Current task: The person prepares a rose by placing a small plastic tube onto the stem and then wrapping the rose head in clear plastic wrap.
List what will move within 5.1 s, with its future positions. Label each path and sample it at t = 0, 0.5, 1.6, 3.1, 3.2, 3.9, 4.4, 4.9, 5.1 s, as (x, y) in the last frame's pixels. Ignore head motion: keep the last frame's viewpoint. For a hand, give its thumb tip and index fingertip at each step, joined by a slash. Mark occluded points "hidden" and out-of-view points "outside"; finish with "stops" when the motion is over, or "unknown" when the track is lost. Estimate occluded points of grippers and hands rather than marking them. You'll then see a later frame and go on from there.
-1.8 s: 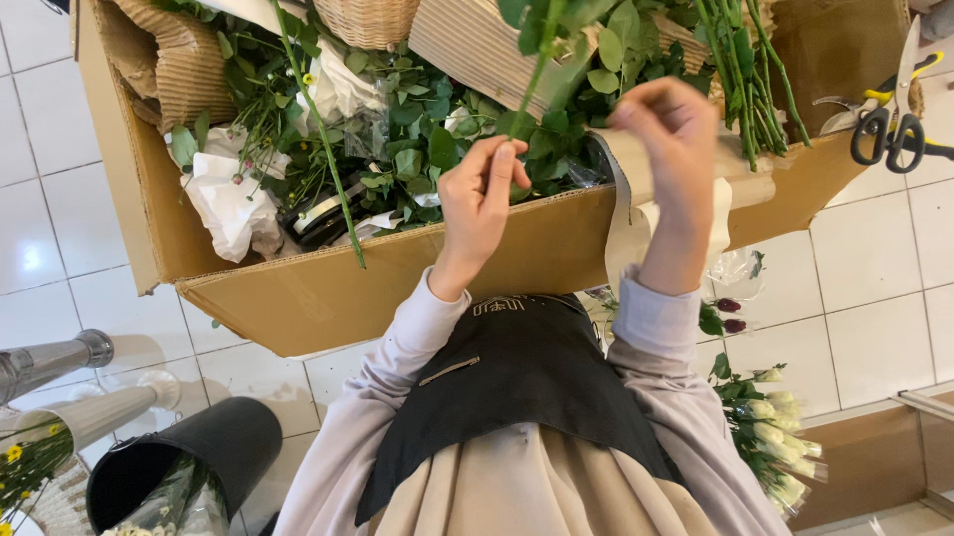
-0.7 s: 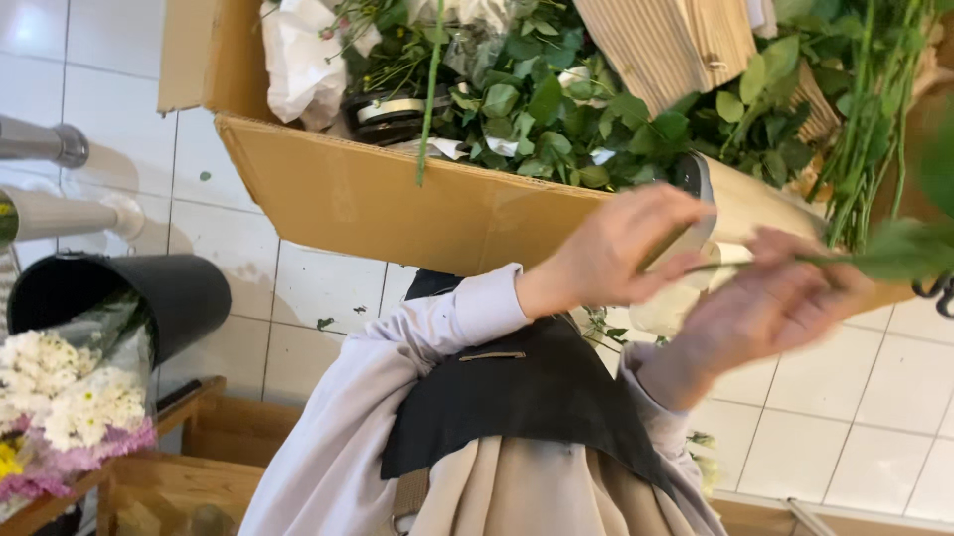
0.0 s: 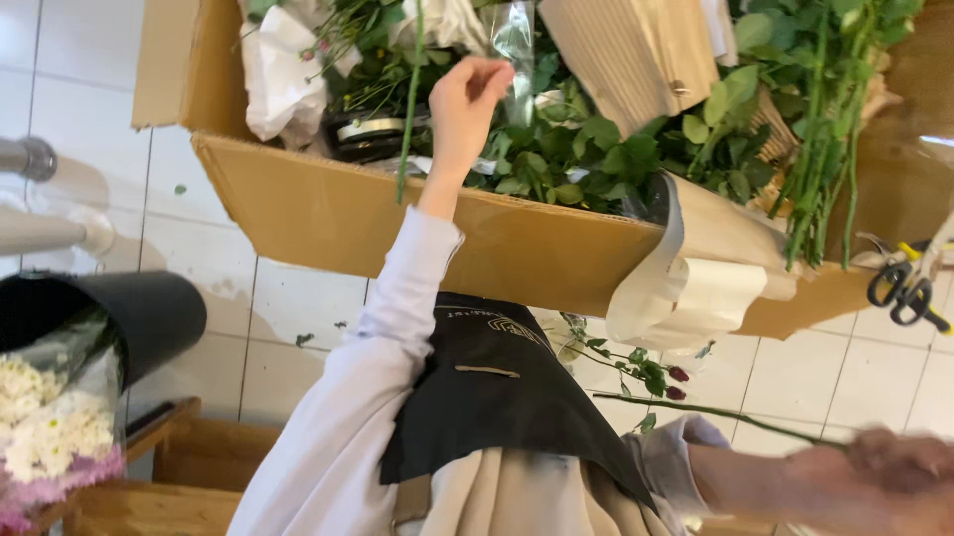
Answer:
long-stemmed red rose: (827, 442) (781, 256) (757, 223) (588, 221) (581, 218) (653, 167) (673, 178) (658, 173) (656, 174)
clear plastic wrap piece: (514, 63) (691, 197) (662, 285) (504, 161) (497, 149) (528, 120) (546, 104) stops
left hand: (509, 73)/(511, 73) (693, 241)/(679, 233) (634, 256)/(708, 188) (528, 108)/(516, 118) (517, 113)/(507, 123) (519, 109)/(523, 85) (528, 121)/(539, 118) (513, 120)/(520, 150) (518, 118)/(522, 157)
right hand: outside/(945, 460) (675, 262)/(736, 268) (673, 300)/(693, 273) (603, 286)/(587, 298) (598, 279)/(583, 292) (657, 175)/(660, 180) (537, 193)/(527, 171) (516, 191)/(502, 174) (509, 183)/(505, 183)

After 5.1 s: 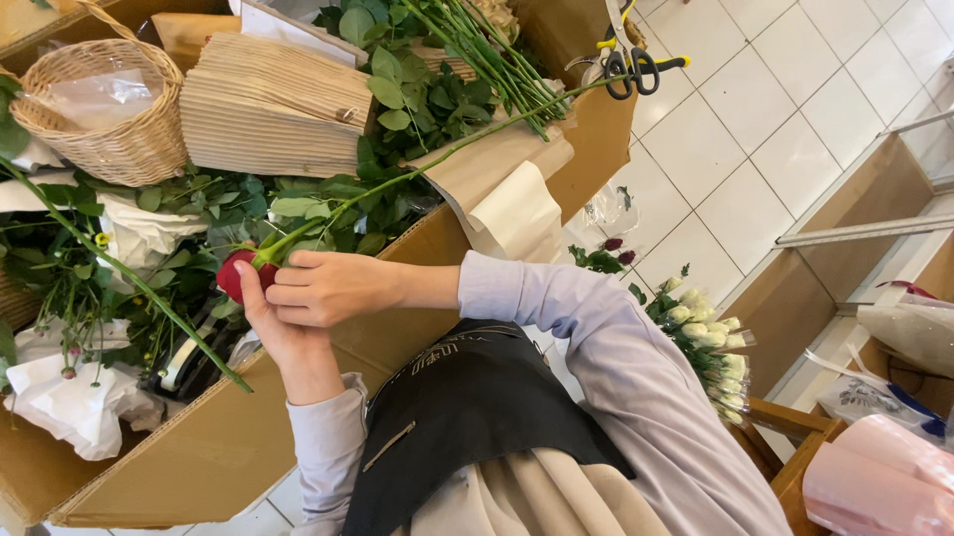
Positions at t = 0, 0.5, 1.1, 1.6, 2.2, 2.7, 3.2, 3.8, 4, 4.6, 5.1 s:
long-stemmed red rose: (373, 191) (358, 196) (364, 207) (357, 209) (346, 214) (305, 171) (531, 65) (641, 168) (648, 165) (652, 147) (630, 150)
clear plastic wrap piece: (238, 243) hidden hidden hidden (280, 320) (143, 322) hidden hidden hidden hidden hidden
clear plastic wrap piece: hidden hidden hidden hidden hidden hidden hidden (117, 115) (124, 112) (105, 102) outside
left hand: (232, 266)/(272, 281) (273, 253)/(258, 248) (255, 277)/(258, 256) (270, 298)/(239, 271) (219, 313)/(201, 293) (89, 366)/(70, 334) (35, 109)/(41, 112) (76, 100)/(75, 112) (62, 94)/(65, 76) (95, 100)/(62, 101) outside
right hand: (279, 310)/(284, 308) (302, 297)/(297, 297) (258, 301)/(268, 292) (244, 279)/(256, 271) (349, 222)/(343, 220) (323, 163)/(317, 166) (542, 86)/(543, 102) (642, 193)/(636, 199) (653, 199)/(644, 203) (653, 177)/(654, 174) (634, 180)/(633, 173)

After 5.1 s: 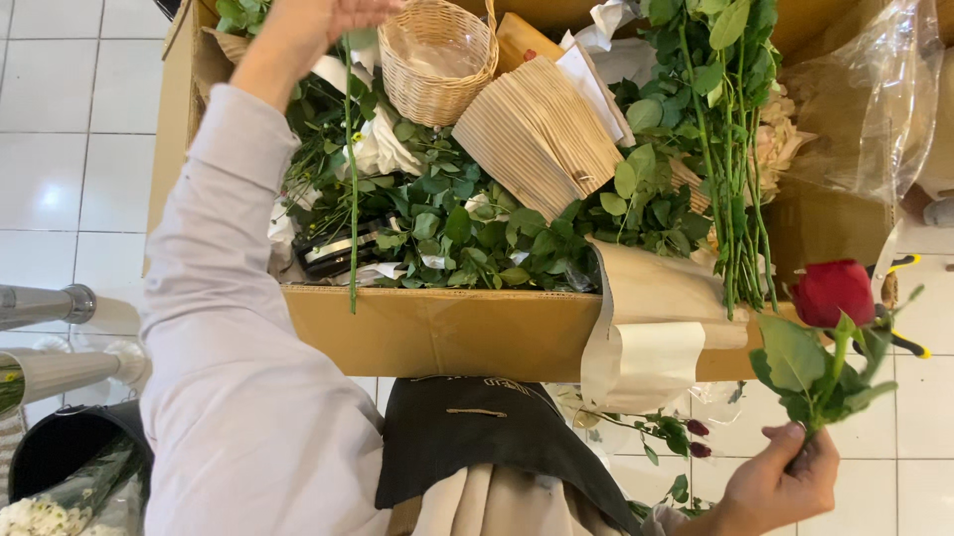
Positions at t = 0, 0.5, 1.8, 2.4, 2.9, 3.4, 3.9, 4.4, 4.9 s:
long-stemmed red rose: (820, 402) (671, 380) (586, 279) (570, 295) (552, 331) (562, 330) (558, 333) (561, 336) (588, 325)
clear plastic wrap piece: (385, 22) (568, 223) (464, 319) (440, 343) (437, 367) (441, 349) (431, 354) (423, 366) (415, 372)
left hand: outside (545, 199)/(534, 218) (453, 287)/(463, 271) (443, 297)/(453, 295) (437, 347)/(446, 345) (440, 341)/(463, 323) (430, 356)/(457, 340) (428, 367)/(444, 346) (420, 365)/(430, 352)
right hand: (801, 430)/(805, 422) (688, 401)/(669, 402) (500, 338)/(490, 319) (444, 342)/(442, 343) (436, 415)/(434, 417) (452, 411)/(443, 406) (446, 408)/(444, 403) (424, 373)/(429, 369) (422, 374)/(426, 362)

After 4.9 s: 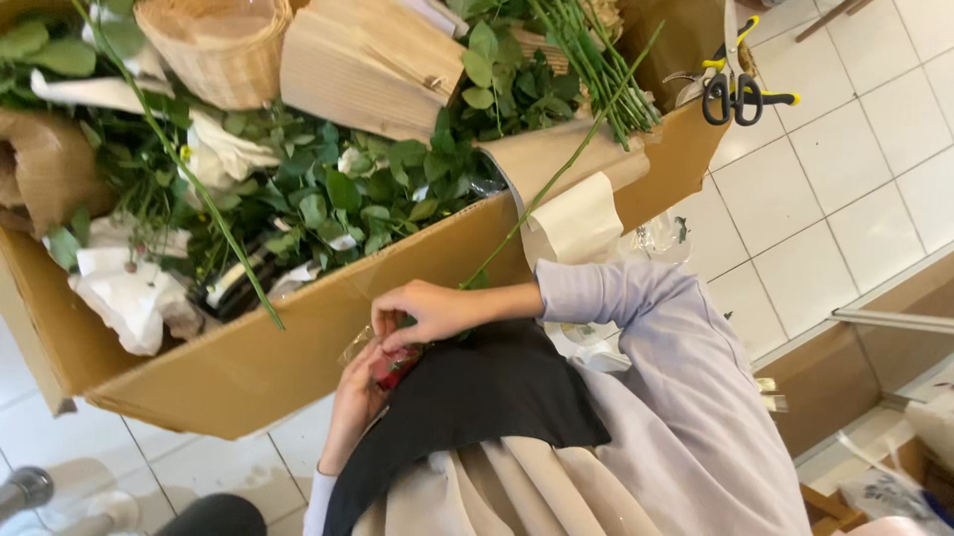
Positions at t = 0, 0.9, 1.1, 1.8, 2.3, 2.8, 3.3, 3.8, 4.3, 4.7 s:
long-stemmed red rose: (514, 226) (511, 230) (510, 226) (481, 240) (515, 332) (444, 426) (478, 429) (495, 441) (500, 393) (498, 379)
clear plastic wrap piece: (380, 354) (365, 373) (370, 366) (348, 412) (356, 434) (397, 423) (438, 418) (459, 429) (469, 398) (470, 386)
left hand: (383, 347)/(388, 330) (349, 362)/(364, 343) (355, 370)/(359, 351) (340, 406)/(337, 384) (352, 420)/(352, 403) (393, 418)/(392, 410) (433, 412)/(428, 412) (446, 418)/(455, 422) (450, 382)/(461, 377) (474, 393)/(480, 371)
right hand: (381, 349)/(381, 337) (370, 354)/(379, 340) (365, 357)/(370, 346) (345, 394)/(344, 385) (357, 412)/(357, 405) (403, 406)/(408, 400) (445, 421)/(448, 404) (473, 414)/(468, 411) (482, 404)/(493, 403) (488, 384)/(506, 393)

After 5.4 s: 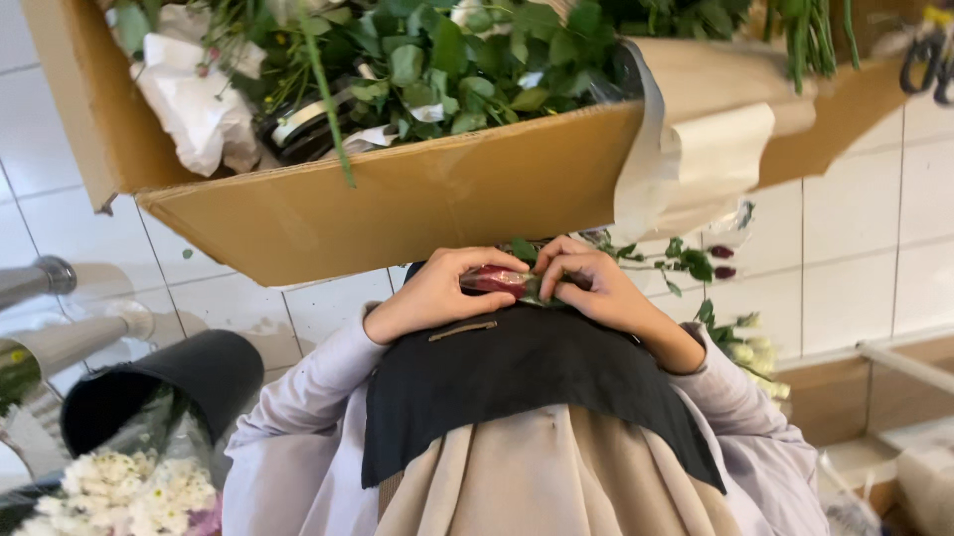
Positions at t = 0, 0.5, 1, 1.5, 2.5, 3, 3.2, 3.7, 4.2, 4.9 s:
long-stemmed red rose: (559, 280) (523, 278) (502, 259) (507, 257) (499, 263) (494, 265) (487, 253) (483, 212) (494, 222) (572, 280)
clear plastic wrap piece: (507, 283) (473, 305) (457, 302) (460, 293) (448, 307) (438, 307) (425, 277) (427, 229) (446, 241) (491, 259)
strip of clear tape: hidden hidden hidden (357, 74) (381, 67) (370, 53) outside (431, 239) (452, 247) hidden
left hand: (514, 302)/(527, 270) (457, 318)/(459, 291) (429, 314)/(426, 286) (431, 300)/(432, 271) (425, 318)/(421, 290) (421, 322)/(415, 294) (407, 298)/(401, 268) (425, 252)/(423, 211) (445, 269)/(465, 229) (608, 301)/(627, 280)
right hand: (558, 288)/(546, 299) (353, 51)/(354, 59) (359, 81)/(374, 65) (369, 61)/(372, 64) (375, 58)/(387, 63) (368, 45)/(370, 52) (344, 4)/(337, 1) (445, 253)/(439, 233) (462, 258)/(462, 234) (581, 295)/(601, 281)

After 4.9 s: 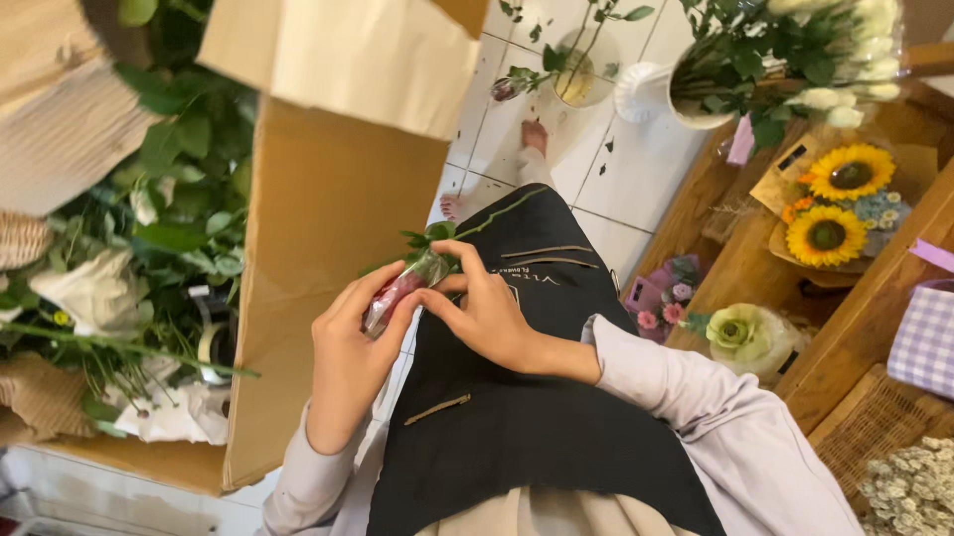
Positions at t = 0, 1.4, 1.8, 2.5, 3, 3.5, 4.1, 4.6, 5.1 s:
long-stemmed red rose: (452, 241) (542, 91) (542, 91) hidden hidden hidden hidden hidden hidden
clear plastic wrap piece: (402, 290) (541, 112) (541, 112) hidden hidden hidden hidden hidden hidden
left hand: (417, 297)/(406, 265) (502, 221)/(493, 221) (377, 315)/(371, 290) (314, 247)/(311, 222) (328, 215)/(328, 190) (297, 207)/(296, 179) (137, 248)/(132, 223) (1, 262)/(8, 217) (138, 270)/(151, 242)
right hand: (422, 291)/(437, 246) outside outside outside outside outside (88, 126)/(91, 113) (154, 275)/(148, 270) (7, 250)/outside

